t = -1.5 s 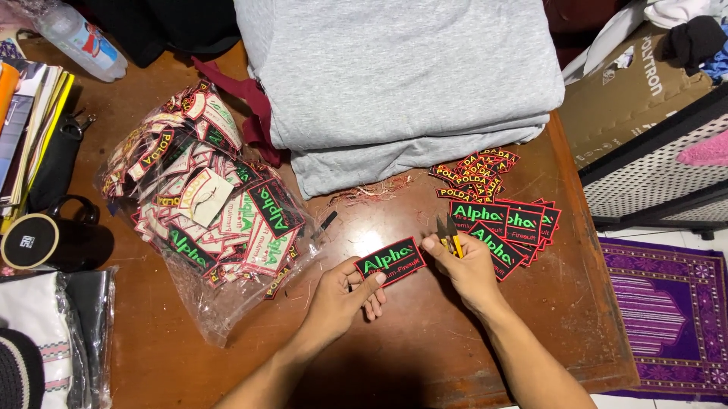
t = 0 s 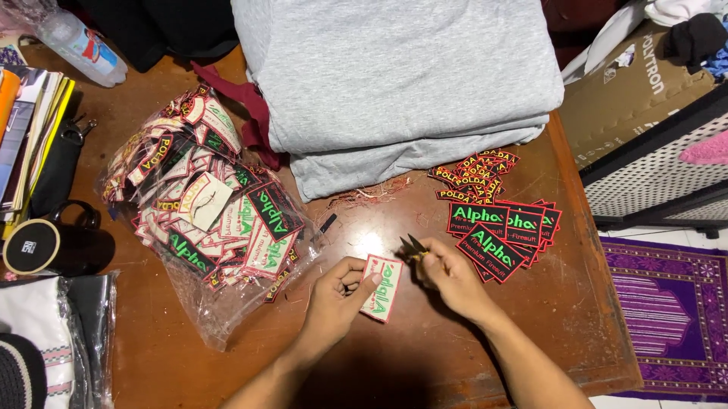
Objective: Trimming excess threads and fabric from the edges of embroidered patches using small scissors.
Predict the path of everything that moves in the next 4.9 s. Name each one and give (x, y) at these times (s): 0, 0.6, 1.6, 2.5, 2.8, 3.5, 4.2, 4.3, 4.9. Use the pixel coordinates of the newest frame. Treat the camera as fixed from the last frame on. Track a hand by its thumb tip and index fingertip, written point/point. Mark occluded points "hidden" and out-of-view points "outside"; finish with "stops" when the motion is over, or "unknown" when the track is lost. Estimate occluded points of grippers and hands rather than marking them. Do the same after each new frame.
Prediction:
black Alpha patch with red border: (380, 287) (372, 291) stops
right hand: (425, 257)/(407, 256) (418, 263)/(406, 248) (413, 270)/(403, 255) (412, 270)/(404, 257) (412, 268)/(403, 257) (413, 265)/(403, 259) (415, 264)/(405, 257) (413, 264)/(402, 255) (410, 267)/(400, 257)

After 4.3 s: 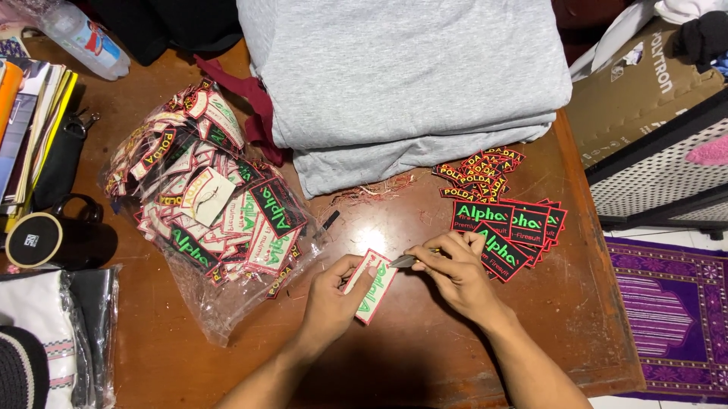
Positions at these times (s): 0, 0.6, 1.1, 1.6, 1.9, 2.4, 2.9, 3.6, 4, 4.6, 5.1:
black Alpha patch with red border: (370, 287) (372, 289) (373, 290) (373, 288) (377, 294) (377, 293) (379, 279) (376, 283) (372, 279) (367, 275) (371, 270)
yellow-handled thread snips: (417, 259) (415, 259) (415, 260) (434, 243) (435, 262) (458, 244) (433, 261) (428, 271) (426, 275) (427, 273) (432, 270)
left hand: (372, 269)/(377, 272) (375, 273)/(378, 272) (377, 273)/(378, 276) (375, 273)/(377, 276) (381, 278)/(384, 278) (382, 279)/(383, 280) (384, 287)/(396, 276) (373, 274)/(377, 257) (370, 267)/(370, 263) (365, 262)/(363, 257) (372, 267)/(389, 270)
right hand: (417, 263)/(406, 254) (413, 265)/(404, 256) (415, 264)/(404, 257) (434, 247)/(426, 226) (410, 271)/(408, 257) (433, 241)/(424, 254) (408, 267)/(428, 290) (404, 273)/(417, 288) (406, 279)/(403, 284) (402, 277)/(402, 279) (408, 273)/(407, 271)

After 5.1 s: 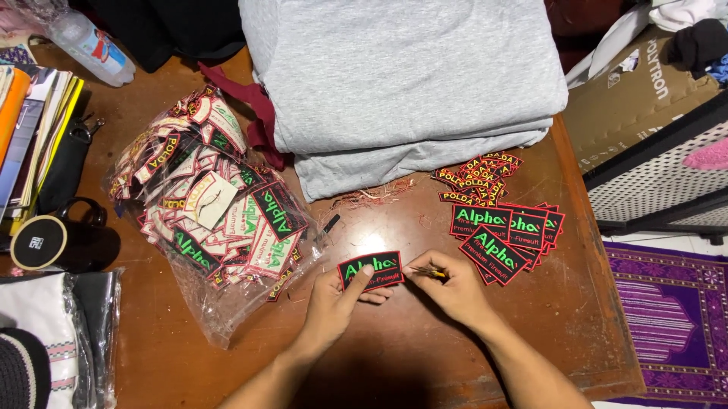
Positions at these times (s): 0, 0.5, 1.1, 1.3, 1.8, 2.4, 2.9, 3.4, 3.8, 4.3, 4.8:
black Alpha patch with red border: (371, 272) (357, 261) (360, 269) (360, 269) (362, 270) (364, 272) (364, 273) (357, 265) (352, 263) (356, 266) (359, 270)
yellow-handled thread snips: (431, 272) (436, 270) (424, 260) (421, 264) (421, 268) (420, 269) (421, 269) (439, 242) (415, 262) (414, 268) (414, 269)
left hand: (372, 268)/(389, 272) (355, 257)/(367, 261) (370, 272)/(379, 267) (371, 273)/(378, 267) (373, 273)/(382, 271) (374, 274)/(383, 275) (374, 273)/(385, 276) (370, 267)/(373, 267) (361, 264)/(360, 260) (363, 267)/(361, 267) (367, 271)/(365, 272)
right hand: (408, 275)/(407, 273) (415, 271)/(412, 267) (420, 269)/(414, 245) (416, 275)/(411, 253) (414, 277)/(407, 258) (415, 275)/(404, 262) (419, 272)/(407, 262) (432, 248)/(431, 223) (408, 272)/(412, 246) (405, 274)/(410, 252) (404, 272)/(408, 251)

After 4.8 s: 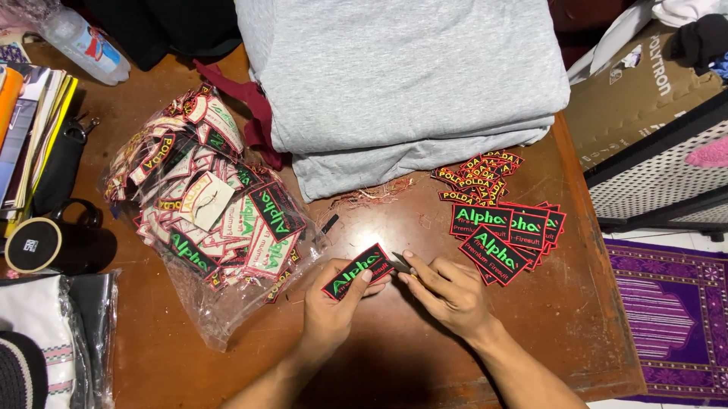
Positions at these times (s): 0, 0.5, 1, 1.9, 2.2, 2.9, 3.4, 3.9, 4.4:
right hand: (403, 274)/(407, 253) (404, 276)/(404, 256) (403, 280)/(400, 259) (409, 282)/(406, 261) (407, 281)/(404, 259) (405, 281)/(403, 261) (405, 284)/(400, 263) (405, 285)/(399, 266) (418, 277)/(413, 258)

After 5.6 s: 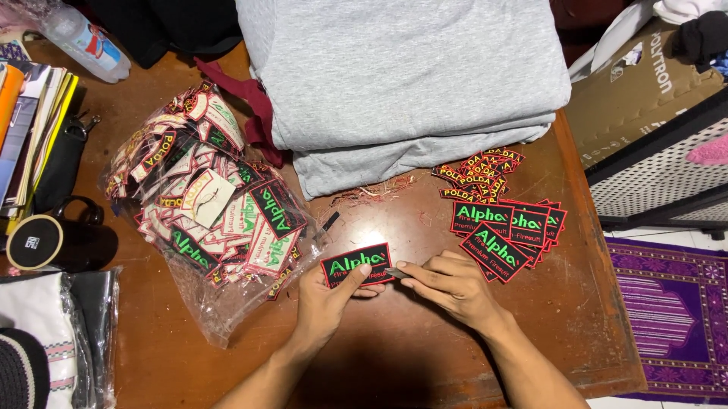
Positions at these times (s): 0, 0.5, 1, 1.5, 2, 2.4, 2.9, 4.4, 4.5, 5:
left hand: (369, 267)/(377, 266) (369, 266)/(375, 267) (369, 266)/(375, 268) (366, 265)/(367, 265) (364, 264)/(366, 265) (357, 262)/(360, 259) (364, 267)/(366, 262) (356, 261)/(357, 253) (358, 263)/(358, 258) (363, 266)/(366, 258)

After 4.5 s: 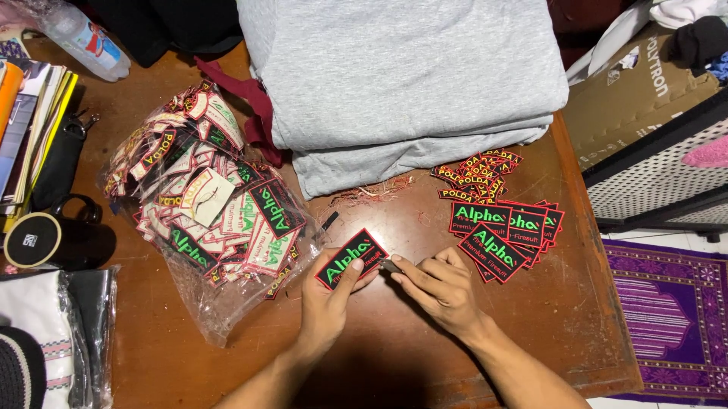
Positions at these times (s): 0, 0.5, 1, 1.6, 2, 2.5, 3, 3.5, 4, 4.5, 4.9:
left hand: (357, 262)/(357, 257) (362, 265)/(365, 258) (366, 270)/(365, 262) (364, 269)/(365, 263) (365, 269)/(364, 263) (366, 270)/(365, 262) (363, 267)/(363, 261) (363, 267)/(365, 258) (368, 265)/(379, 260) stops

